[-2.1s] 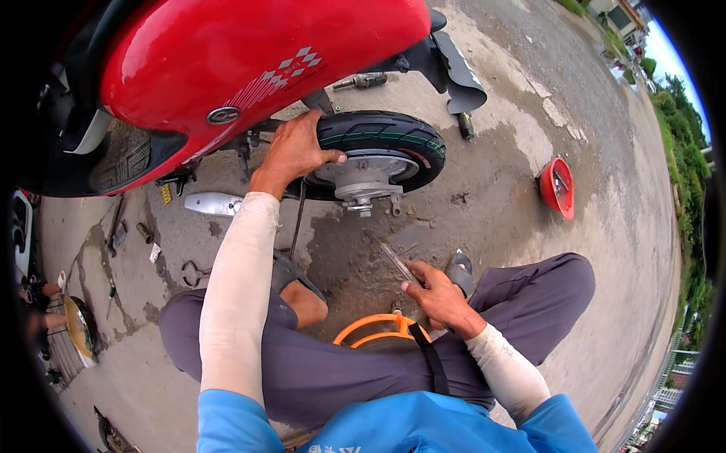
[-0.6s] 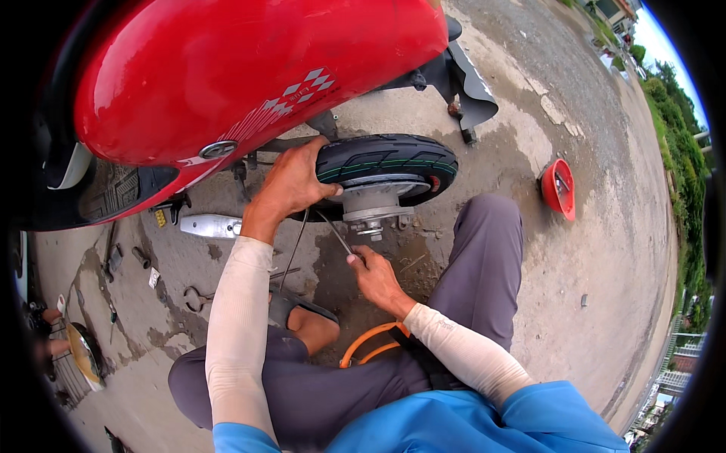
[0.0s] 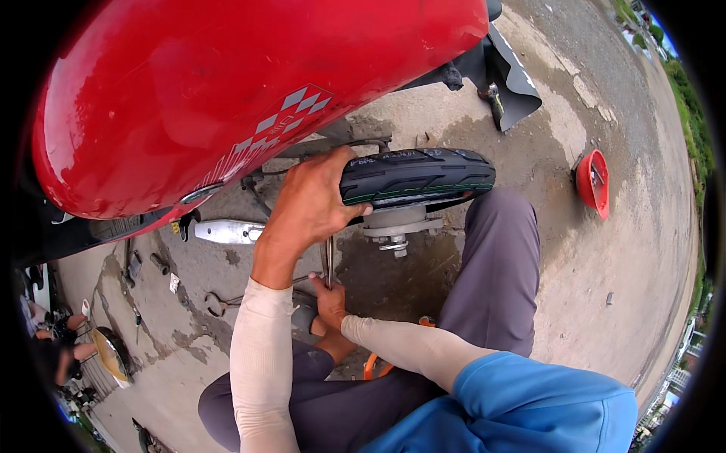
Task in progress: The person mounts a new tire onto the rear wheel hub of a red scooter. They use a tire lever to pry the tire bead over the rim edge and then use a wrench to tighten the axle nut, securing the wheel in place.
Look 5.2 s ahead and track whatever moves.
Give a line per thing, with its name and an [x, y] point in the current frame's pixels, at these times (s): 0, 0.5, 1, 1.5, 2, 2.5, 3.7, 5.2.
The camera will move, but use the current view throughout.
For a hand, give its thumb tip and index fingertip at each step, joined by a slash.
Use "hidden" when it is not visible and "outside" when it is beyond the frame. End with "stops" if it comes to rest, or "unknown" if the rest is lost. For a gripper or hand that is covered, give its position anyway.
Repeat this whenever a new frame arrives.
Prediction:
curved steel tire lever: [322, 258] [322, 258] [322, 258] [322, 258] [322, 258] [325, 263] [366, 270] [354, 263]
flat steel tire lever: [330, 263] [311, 267] [314, 257] [317, 247] [319, 249] [344, 281] stops
left hand: [365, 211]/[354, 167] [359, 220]/[351, 158] [322, 225]/[312, 175] [324, 215]/[314, 174] [324, 218]/[312, 175] [328, 215]/[316, 172] stops
right hand: [313, 273]/[319, 294] [276, 259]/[276, 277] [267, 266]/[272, 277] [320, 287]/[322, 280] [321, 270]/[317, 267] [323, 266]/[332, 257] [413, 289]/[404, 265] [369, 286]/[372, 282]

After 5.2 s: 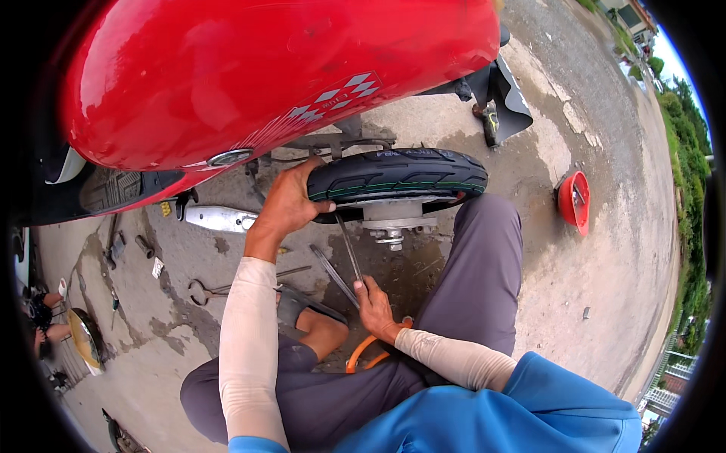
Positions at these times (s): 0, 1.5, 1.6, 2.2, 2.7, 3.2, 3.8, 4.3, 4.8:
curved steel tire lever: [352, 255] [230, 265] [284, 244] [229, 276] [318, 245] [393, 243] [368, 218] [359, 210] [360, 248]
left hand: [334, 211]/[325, 168] [331, 218]/[324, 164] [327, 216]/[318, 162] [381, 201]/[379, 150] [373, 200]/[369, 158] [375, 198]/[367, 159] [374, 197]/[368, 159] [373, 187]/[368, 157] [378, 197]/[369, 160]
right hand: [359, 283]/[360, 280] [235, 266]/[237, 270] [244, 266]/[247, 270] [244, 298]/[249, 304] [301, 265]/[308, 266] [427, 277]/[420, 257] [390, 246]/[390, 245] [378, 231]/[380, 231] [368, 273]/[371, 265]

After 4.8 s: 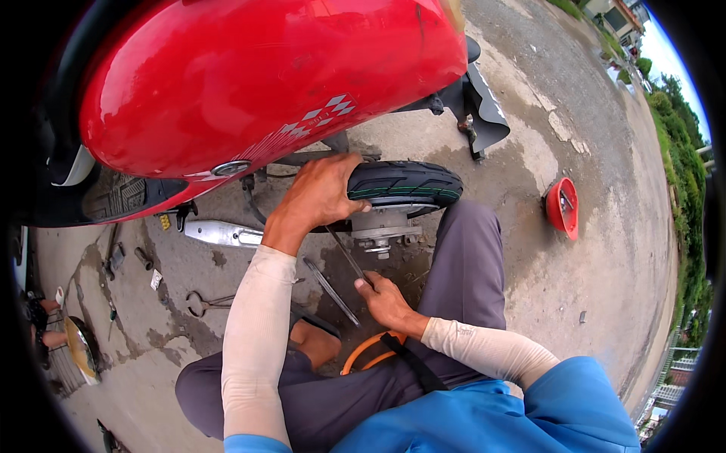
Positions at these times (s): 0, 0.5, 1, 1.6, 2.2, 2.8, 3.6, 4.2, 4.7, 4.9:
curved steel tire lever: [351, 258] [316, 274] [307, 267] [292, 253] [293, 243] [301, 247] stops
flat steel tire lever: [332, 291] [332, 291] [332, 291] [332, 291] [332, 291] [324, 289] [317, 287] [340, 294] [407, 318] [408, 315]
left hand: [364, 207]/[355, 173] [371, 212]/[363, 176] [372, 219]/[366, 169] [323, 222]/[307, 175] [342, 215]/[341, 177] [339, 212]/[336, 174] [344, 214]/[340, 175] [342, 214]/[340, 167] [347, 208]/[345, 159] [344, 209]/[342, 160]
right hand: [359, 282]/[362, 275] [297, 286]/[306, 293] [257, 272]/[257, 281] [265, 279]/[264, 278] [255, 281]/[257, 275] [295, 274]/[298, 267] [338, 307]/[340, 295] [351, 314]/[349, 304] [415, 336]/[395, 329] [414, 334]/[397, 318]

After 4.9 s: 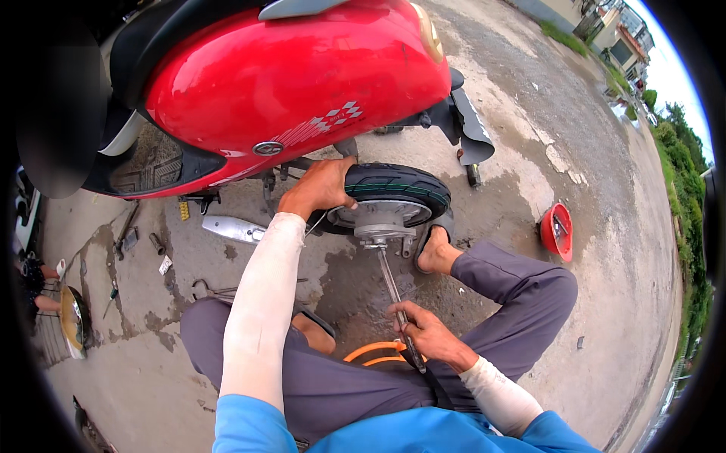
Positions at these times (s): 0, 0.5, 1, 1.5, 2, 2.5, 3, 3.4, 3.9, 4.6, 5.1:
curved steel tire lever: [314, 224] [314, 224] [314, 224] [314, 224] [314, 224] [314, 224] [314, 224] [314, 217] [329, 229] [311, 233] [319, 229]
flat steel tire lever: [400, 310] [365, 250] [358, 242] [348, 251] [315, 260] [333, 264] [344, 259] [353, 260] [332, 277] hidden hidden
left hand: [350, 208]/[352, 168] [350, 209]/[351, 175] [352, 209]/[352, 171] [351, 209]/[352, 171] [361, 210]/[363, 177] [361, 208]/[363, 164] [377, 199]/[365, 155] [339, 219]/[324, 217] [320, 247]/[305, 245] [302, 249]/[290, 249] [303, 248]/[293, 245]
right hand: [405, 326]/[390, 311] [378, 276]/[374, 260] [372, 263]/[370, 250] [354, 270]/[358, 269] [289, 291]/[291, 295] [325, 286]/[326, 292] [337, 282]/[334, 299] [346, 276]/[341, 294] [319, 290]/[313, 302] [386, 192]/[403, 168] [397, 190]/[416, 166]

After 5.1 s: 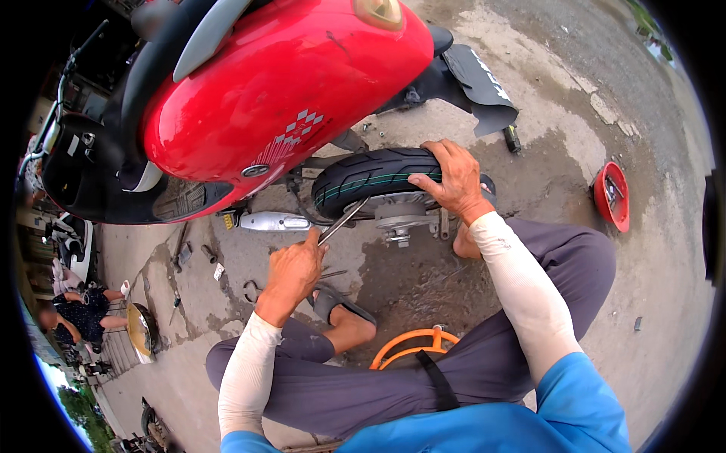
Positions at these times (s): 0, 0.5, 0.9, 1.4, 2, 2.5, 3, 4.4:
curved steel tire lever: [334, 229] [317, 259] [272, 257] stops
left hand: [321, 250]/[312, 247] [339, 247]/[327, 248] [303, 271]/[284, 250] [349, 206]/[328, 159] [363, 202]/[354, 151] [368, 208]/[363, 153] [367, 204]/[364, 163] [346, 217]/[335, 161]
right hand: [407, 179]/[426, 147] [389, 185]/[399, 145] [395, 193]/[403, 147] [411, 200]/[421, 141] [430, 183]/[467, 92] [403, 190]/[417, 144] [410, 203]/[415, 161] [445, 179]/[466, 153]

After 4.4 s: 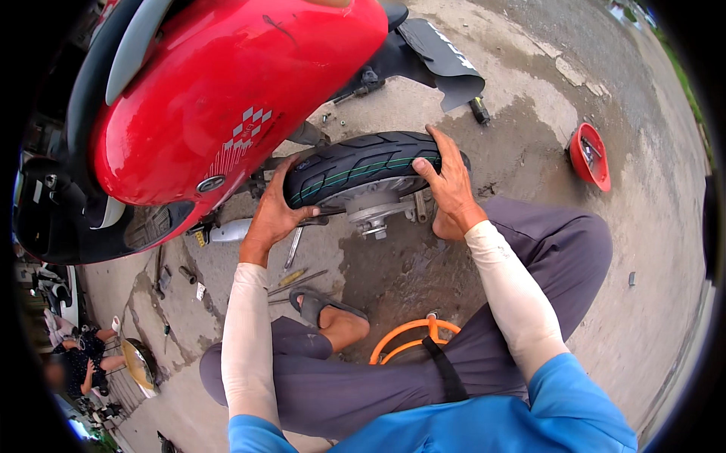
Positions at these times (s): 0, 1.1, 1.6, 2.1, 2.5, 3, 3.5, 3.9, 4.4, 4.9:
scooter wheel with black tire: [372, 176] [359, 178] [356, 179] [345, 181] [358, 180] [355, 180] [347, 184] [358, 179] [367, 181] [376, 176]
flat steel tire lever: [294, 248] [294, 248] [294, 248] [294, 248] [294, 248] [282, 250] [289, 248] [268, 263] [316, 317] [435, 251]
left hand: [315, 215]/[295, 158] [297, 269]/[289, 261] [292, 281]/[287, 274] [296, 266]/[287, 261] [278, 278]/[275, 280] [282, 273]/[273, 268] [297, 270]/[291, 268] [257, 293]/[255, 294] [275, 281]/[270, 275] [344, 193]/[327, 144]
right hand: [415, 160]/[434, 129] [424, 141]/[426, 126] [381, 133]/[406, 140] [342, 135]/[369, 139] [343, 128]/[357, 135] [352, 156]/[362, 136] [363, 145]/[382, 143] [354, 143]/[375, 137] [350, 305]/[353, 287] [444, 282]/[437, 260]

